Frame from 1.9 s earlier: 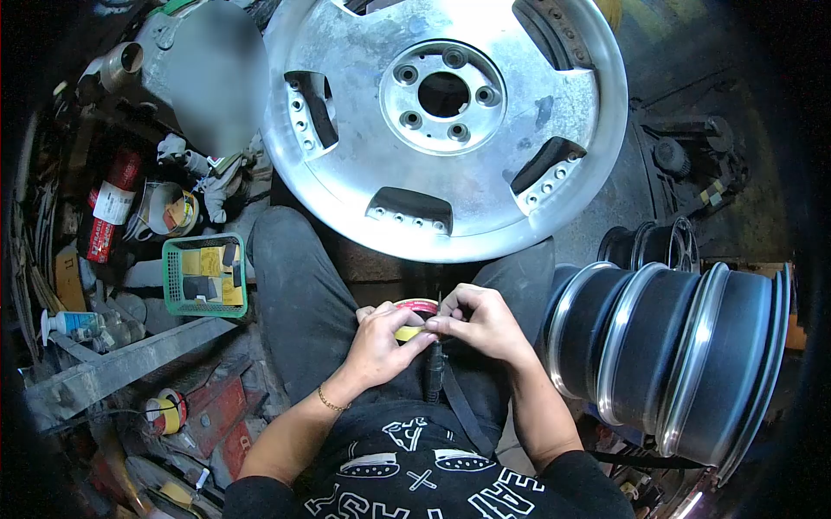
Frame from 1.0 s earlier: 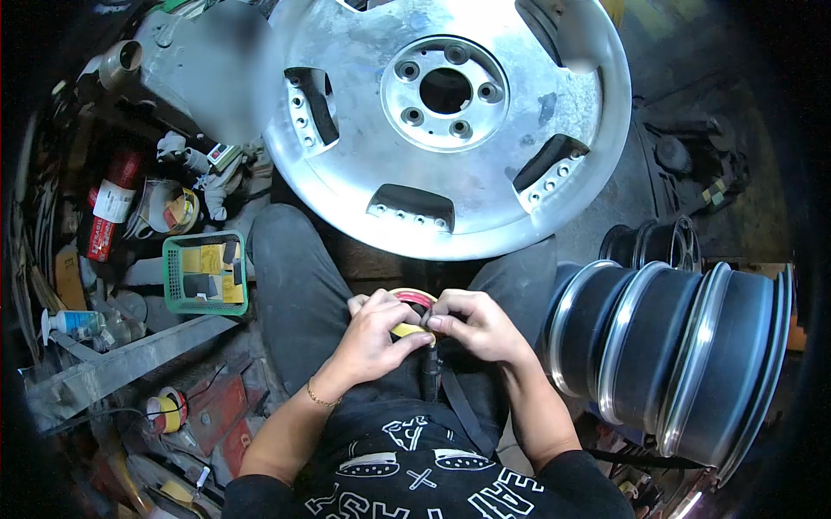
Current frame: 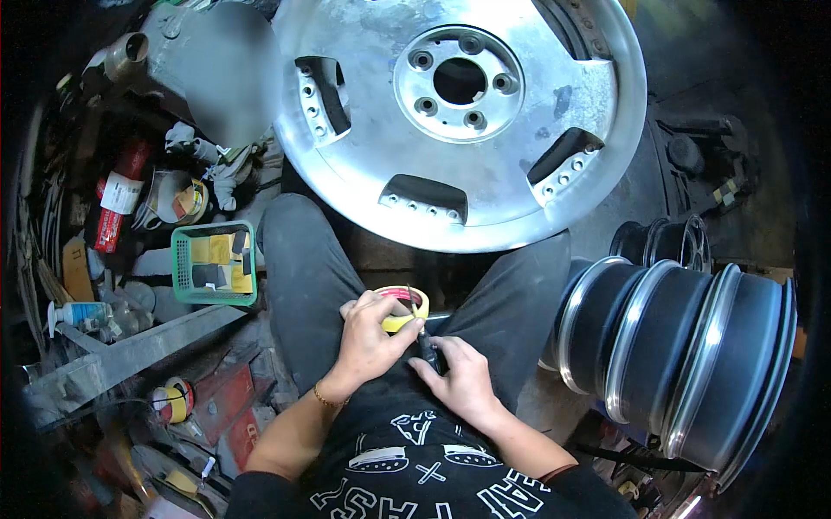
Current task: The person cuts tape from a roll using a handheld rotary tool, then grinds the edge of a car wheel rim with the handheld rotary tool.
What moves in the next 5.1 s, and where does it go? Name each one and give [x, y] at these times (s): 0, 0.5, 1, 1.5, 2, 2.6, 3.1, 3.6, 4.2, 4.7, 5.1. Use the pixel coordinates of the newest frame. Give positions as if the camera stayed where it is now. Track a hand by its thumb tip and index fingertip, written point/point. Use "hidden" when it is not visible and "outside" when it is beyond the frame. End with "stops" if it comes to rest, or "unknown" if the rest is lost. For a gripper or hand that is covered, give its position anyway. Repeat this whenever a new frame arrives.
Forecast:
yellow masking tape roll: [401, 309] [381, 304] [396, 303] [403, 330] [402, 296] [410, 315] [402, 298] [394, 288] [419, 317] [418, 269] [409, 301]
black handheld rotary tool: [427, 353] [417, 340] [415, 357] [432, 371] [438, 339] [455, 295] [445, 300] [449, 332] [445, 361] [453, 325] [479, 299]
left hand: [419, 326]/[406, 320] [402, 315]/[387, 315] [402, 333]/[381, 327] [312, 337]/[403, 334] [411, 344]/[404, 317] [377, 285]/[397, 319] [413, 300]/[413, 304] [416, 320]/[405, 312] [354, 307]/[411, 329] [425, 306]/[424, 287] [339, 305]/[402, 311]
right hand: [414, 364]/[432, 341] [408, 350]/[415, 326] [416, 348]/[414, 381] [419, 375]/[426, 375] [424, 345]/[448, 339] [446, 303]/[459, 286] [434, 306]/[453, 299] [434, 315]/[434, 345] [426, 367]/[451, 369] [433, 331]/[464, 325] [459, 299]/[489, 301]

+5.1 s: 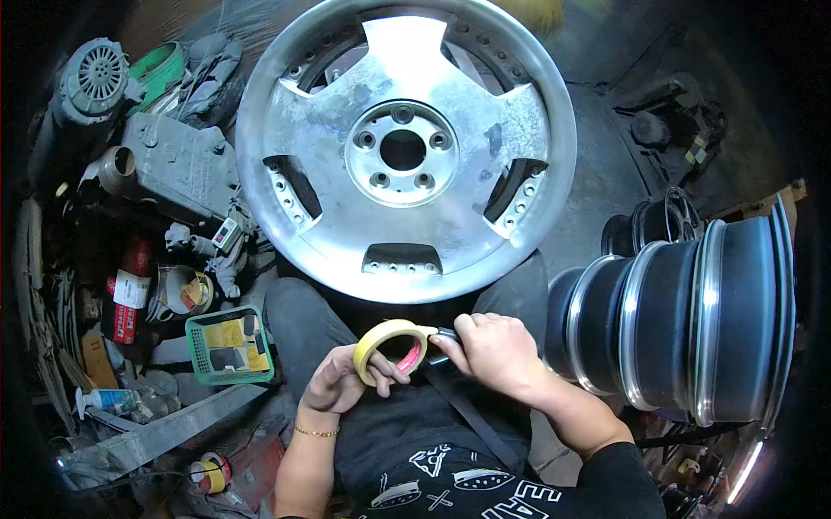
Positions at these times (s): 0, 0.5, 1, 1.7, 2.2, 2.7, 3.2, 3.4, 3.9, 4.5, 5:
yellow masking tape roll: [392, 352] [407, 348] [387, 329] [407, 369] [385, 349] [394, 327] [393, 359] [407, 326] [375, 326] [399, 337] [363, 323]
black handheld rotary tool: [457, 337] [441, 334] [443, 353] [443, 402] [449, 335] [439, 363] [437, 394] [449, 347] [424, 345] [438, 401] [436, 382]
left hand: [334, 364]/[390, 361] [414, 337]/[421, 348] [408, 349]/[396, 347] [404, 406]/[411, 375] [324, 376]/[388, 354] [402, 353]/[398, 337] [386, 425]/[401, 375] [422, 416]/[410, 347] [390, 347]/[392, 334] [395, 380]/[399, 353] [386, 340]/[375, 318]
right hand: [439, 341]/[467, 337] [429, 340]/[453, 334] [425, 351]/[446, 359] [425, 408]/[454, 400] [437, 338]/[461, 336] [416, 364]/[439, 366] [420, 401]/[447, 388] [419, 358]/[443, 346] [408, 353]/[426, 339] [418, 364]/[429, 410] [428, 337]/[426, 385]

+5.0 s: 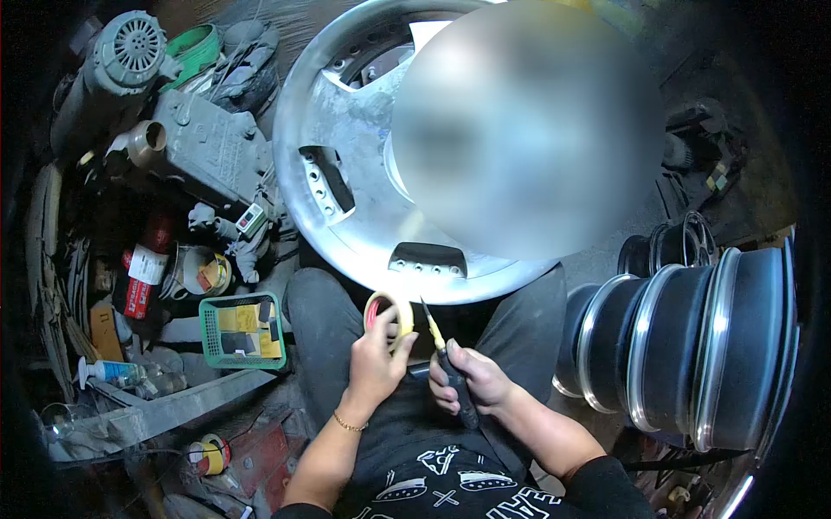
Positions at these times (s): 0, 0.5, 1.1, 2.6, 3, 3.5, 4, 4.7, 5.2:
yellow masking tape roll: [388, 319] [404, 327] [398, 324] [452, 362] [309, 437] [190, 467] [202, 461] stops
black handheld rotary tool: [457, 381] [449, 356] [440, 379] [438, 431] [426, 407] [421, 382] [433, 363] [463, 352] [428, 335]
thin black power cord: [140, 453] [140, 453] [140, 453] [140, 453] [140, 453] [140, 453] [165, 452] [198, 448] [298, 437]
left hand: [409, 338]/[400, 315] [417, 346]/[415, 337] [418, 356]/[413, 343] [403, 417]/[424, 400] [316, 439]/[296, 416] [199, 463]/[190, 462] [303, 441]/[296, 448] [273, 397]/[266, 396] [373, 385]/[368, 373]
right hand: [454, 337]/[447, 385] [428, 352]/[444, 349] [429, 364]/[428, 387] [431, 399]/[439, 445] [421, 389]/[416, 408] [419, 343]/[407, 371] [417, 367]/[416, 357] [441, 353]/[450, 352] [432, 310]/[415, 301]

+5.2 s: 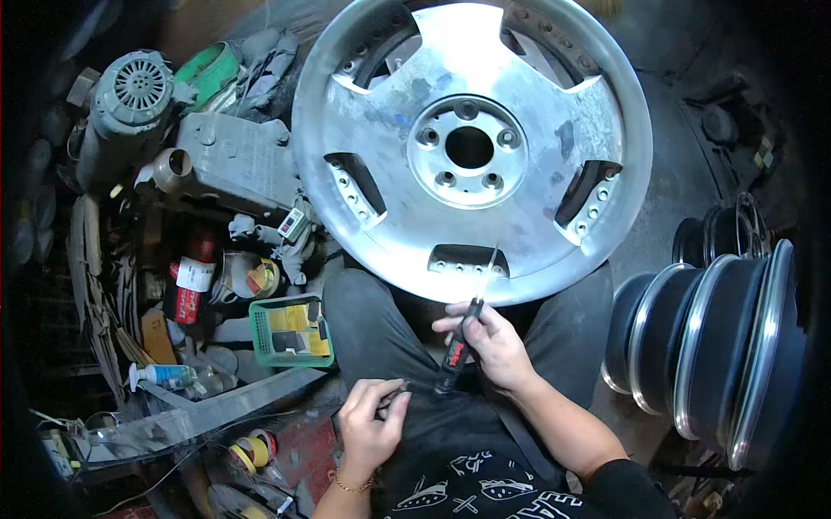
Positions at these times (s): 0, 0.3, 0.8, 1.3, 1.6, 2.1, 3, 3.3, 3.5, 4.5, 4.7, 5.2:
black handheld rotary tool: [460, 346] [468, 342] [465, 343] [442, 359] [431, 370] [430, 371] [403, 356] [411, 350] [404, 336] [410, 332] stops
thin black power cord: [266, 477] [339, 455] [337, 466] [357, 467] [376, 485] [402, 486] [490, 364] [517, 235] [508, 194] [471, 218] [481, 210] [471, 214]
left hand: [402, 396]/[397, 385] [420, 397]/[414, 384] [420, 400]/[414, 392] [411, 407]/[392, 369] [420, 408]/[413, 388] [420, 404]/[416, 392] [458, 408]/[440, 404] [447, 335]/[416, 302] [445, 322]/[424, 293] [427, 306]/[422, 288] stops
right hand: [463, 321]/[448, 310] [499, 307]/[469, 303] [491, 315]/[467, 307] [457, 338]/[437, 327] [446, 348]/[422, 339] [442, 350]/[420, 341] [426, 306]/[407, 326] [429, 300]/[419, 320] [427, 294]/[417, 316] stops

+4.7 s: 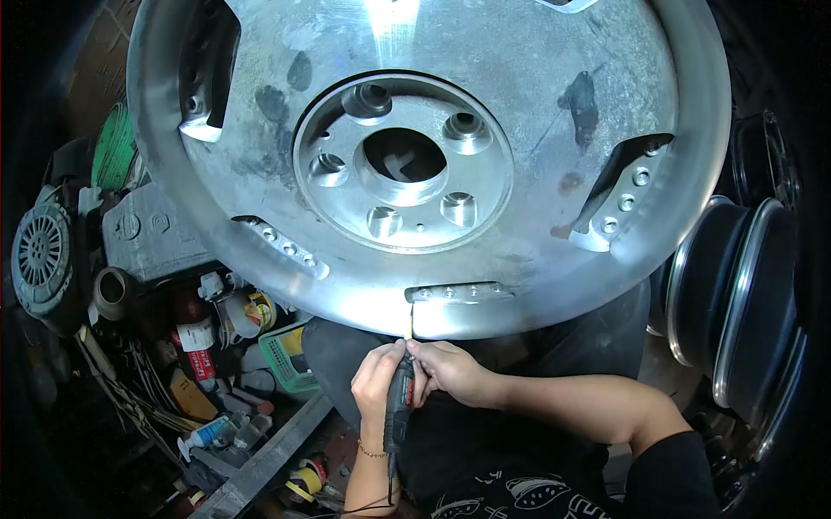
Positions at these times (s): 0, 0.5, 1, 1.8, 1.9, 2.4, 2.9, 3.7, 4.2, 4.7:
thin black power cord: [371, 506] [372, 502] [373, 500] [388, 496] [389, 495] [388, 495] [397, 495] stops

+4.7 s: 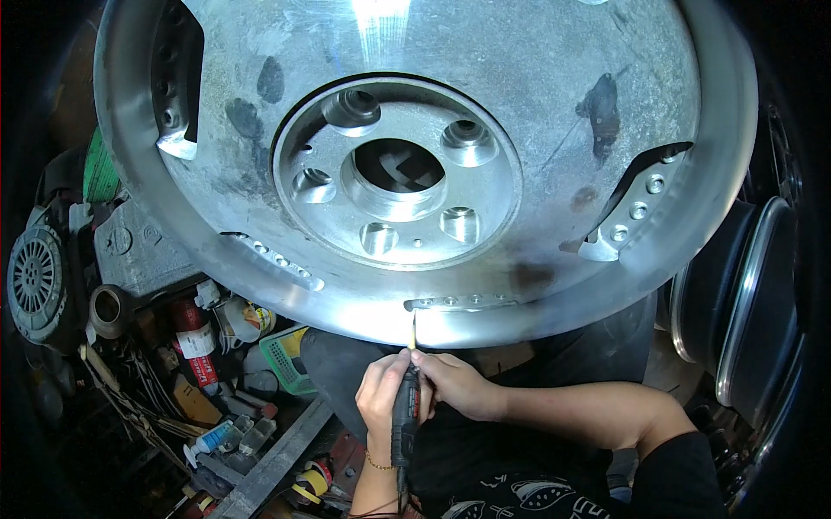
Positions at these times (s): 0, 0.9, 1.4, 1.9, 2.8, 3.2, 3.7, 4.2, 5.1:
thin black power cord: [401, 509] [401, 509] [394, 508] [384, 508] [379, 507] [396, 508] [394, 509] [391, 509] [380, 507]

